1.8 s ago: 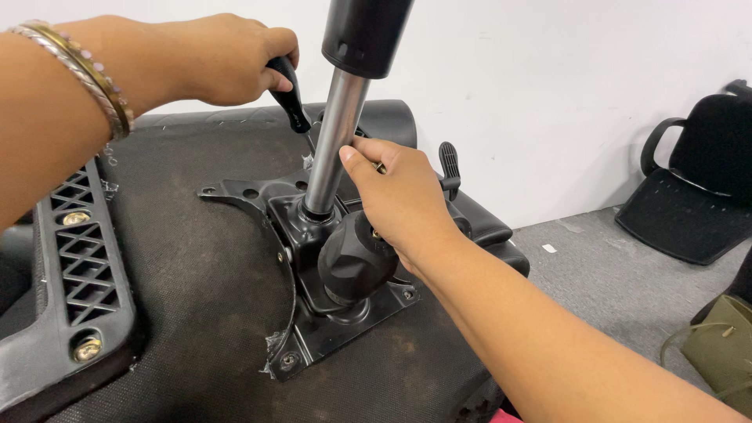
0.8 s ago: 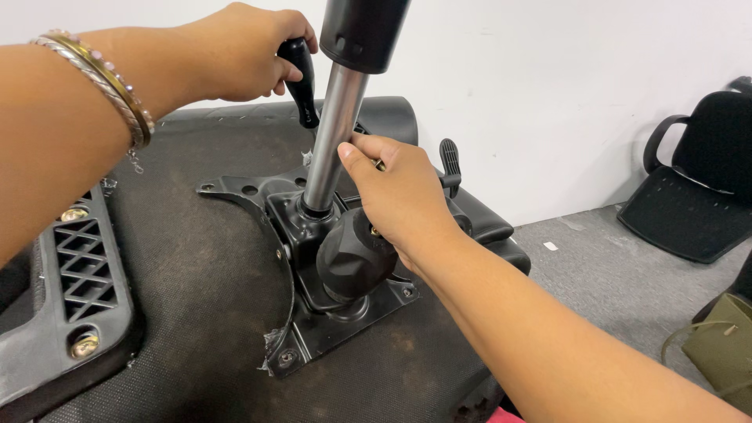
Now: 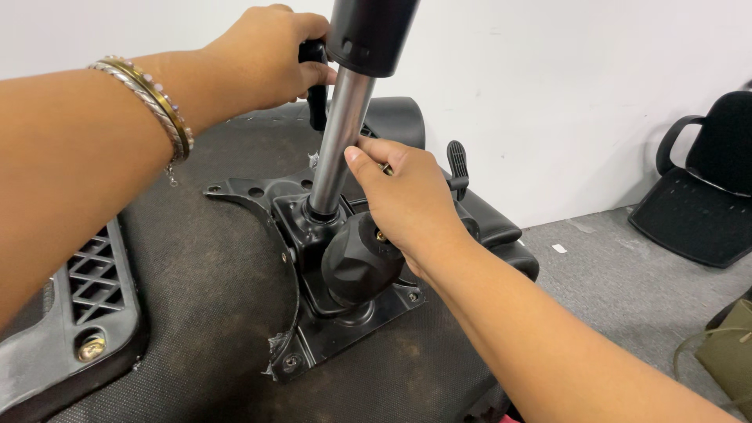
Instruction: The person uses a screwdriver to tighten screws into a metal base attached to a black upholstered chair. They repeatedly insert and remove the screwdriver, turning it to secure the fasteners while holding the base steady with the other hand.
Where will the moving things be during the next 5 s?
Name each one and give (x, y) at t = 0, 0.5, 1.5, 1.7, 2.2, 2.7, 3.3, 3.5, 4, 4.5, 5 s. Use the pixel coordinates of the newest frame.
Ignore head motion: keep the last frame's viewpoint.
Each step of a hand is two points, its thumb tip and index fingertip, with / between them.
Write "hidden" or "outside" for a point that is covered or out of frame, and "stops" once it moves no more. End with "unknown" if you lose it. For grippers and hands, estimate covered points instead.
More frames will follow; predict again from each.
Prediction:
left hand: (329, 78)/(322, 45) (322, 74)/(334, 53) (319, 62)/(290, 60) (319, 57)/(302, 46) (322, 71)/(323, 42) (335, 76)/(309, 45) (322, 68)/(326, 39) (328, 72)/(325, 55) (330, 75)/(325, 51) (330, 73)/(321, 42) (334, 74)/(323, 63)

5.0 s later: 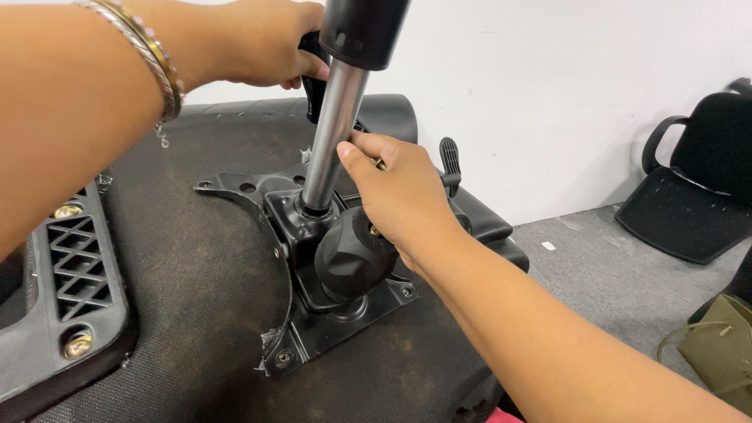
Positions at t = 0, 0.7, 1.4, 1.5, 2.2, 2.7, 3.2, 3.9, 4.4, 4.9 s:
left hand: (324, 69)/(313, 58) (326, 61)/(287, 43) (295, 65)/(306, 50) (324, 65)/(343, 43) (319, 56)/(314, 35) (322, 65)/(322, 42) (315, 61)/(318, 48) (307, 57)/(323, 36) (317, 58)/(323, 45) (326, 65)/(290, 29)

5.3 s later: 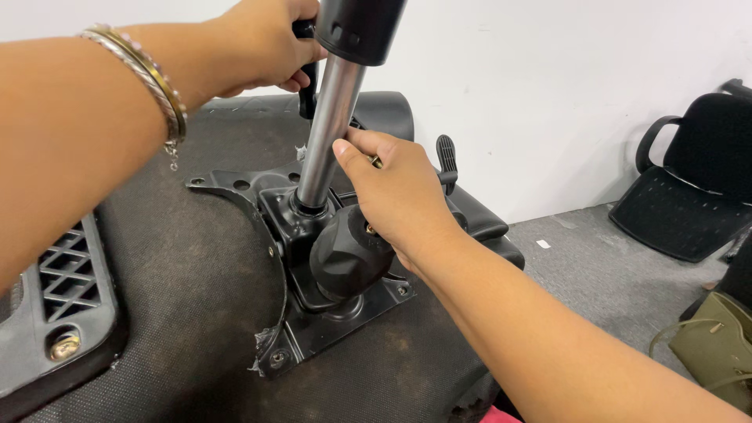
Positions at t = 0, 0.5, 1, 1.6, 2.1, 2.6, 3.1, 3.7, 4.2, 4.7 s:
black-handled screwdriver: (308, 87) (290, 82) (297, 75) (297, 83) (296, 85) (307, 83) (303, 83) (291, 82) (293, 85) (280, 84)
left hand: (318, 49)/(317, 37) (304, 54)/(264, 48) (299, 45)/(297, 21) (305, 59)/(286, 44) (311, 53)/(283, 50) (311, 65)/(317, 39) (309, 65)/(289, 51) (293, 42)/(284, 39) (301, 65)/(283, 51) (294, 60)/(260, 61)

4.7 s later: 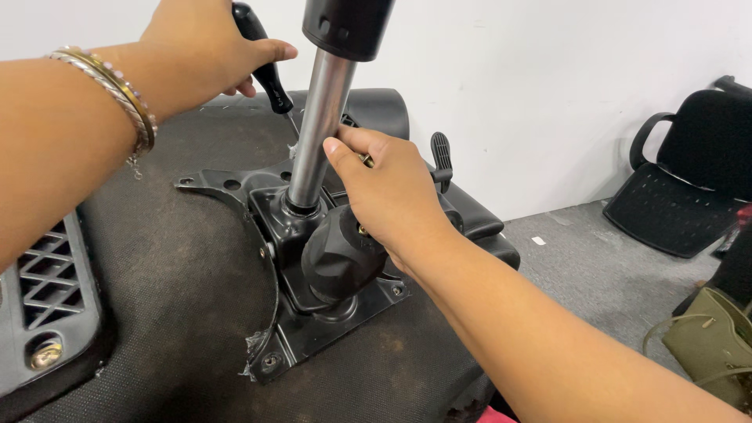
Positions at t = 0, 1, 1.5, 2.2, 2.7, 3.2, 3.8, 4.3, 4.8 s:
black-handled screwdriver: (270, 80) (271, 85) (268, 88) (268, 85) (268, 86) (269, 89) (273, 89) stops
left hand: (285, 56)/(250, 57) (276, 68)/(247, 31) (273, 70)/(236, 27) (259, 60)/(231, 29) (262, 66)/(228, 25) (265, 69)/(228, 29) (270, 70)/(232, 31) (271, 73)/(235, 32) (276, 74)/(236, 32)
right hand: (333, 145)/(325, 137) (326, 138)/(325, 143) (344, 164)/(363, 156) (362, 165)/(371, 147) (352, 156)/(384, 156) (336, 154)/(370, 165) (336, 152)/(358, 154) (337, 157)/(362, 161) (337, 158)/(370, 164)

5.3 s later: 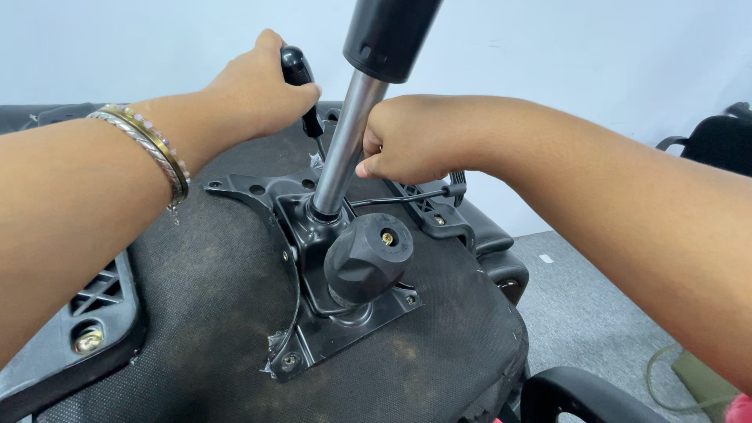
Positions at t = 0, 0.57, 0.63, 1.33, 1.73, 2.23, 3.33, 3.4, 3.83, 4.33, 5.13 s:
black-handled screwdriver: (308, 110) (308, 110) (308, 110) (307, 110) (307, 109) (307, 108) (297, 89) (296, 88) (307, 95) (313, 90) (322, 92)
left hand: (308, 93)/(274, 52) (307, 93)/(273, 49) (307, 93)/(273, 49) (309, 91)/(271, 50) (313, 90)/(275, 51) (315, 90)/(274, 49) (296, 74)/(285, 37) (297, 71)/(285, 35) (308, 80)/(297, 43) (314, 71)/(304, 40) (327, 78)/(323, 37)
right hand: (363, 174)/(394, 182) (360, 174)/(393, 181) (361, 174)/(391, 181) (361, 175)/(387, 179) (362, 175)/(385, 175) (362, 175)/(391, 184) (362, 171)/(386, 180) (363, 171)/(388, 182) (361, 172)/(386, 183) (362, 172)/(379, 177) (363, 175)/(380, 182)

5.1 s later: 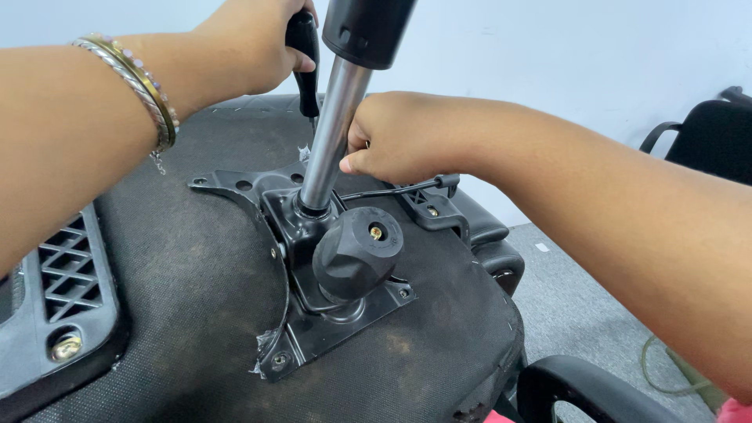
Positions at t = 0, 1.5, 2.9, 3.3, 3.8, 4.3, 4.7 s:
black-handled screwdriver: (307, 82) (323, 93) (317, 98) (318, 94) (310, 93) (311, 95) (318, 94)
left hand: (310, 68)/(305, 25) (338, 64)/(346, 50) (328, 88)/(319, 44) (321, 87)/(308, 43) (306, 101)/(287, 41) (309, 99)/(296, 49) (322, 93)/(307, 50)
right hand: (349, 167)/(367, 174) (347, 169)/(364, 175) (343, 171)/(366, 184) (345, 167)/(353, 178) (353, 137)/(348, 146) (349, 82)/(339, 104) (304, 85)/(326, 70)

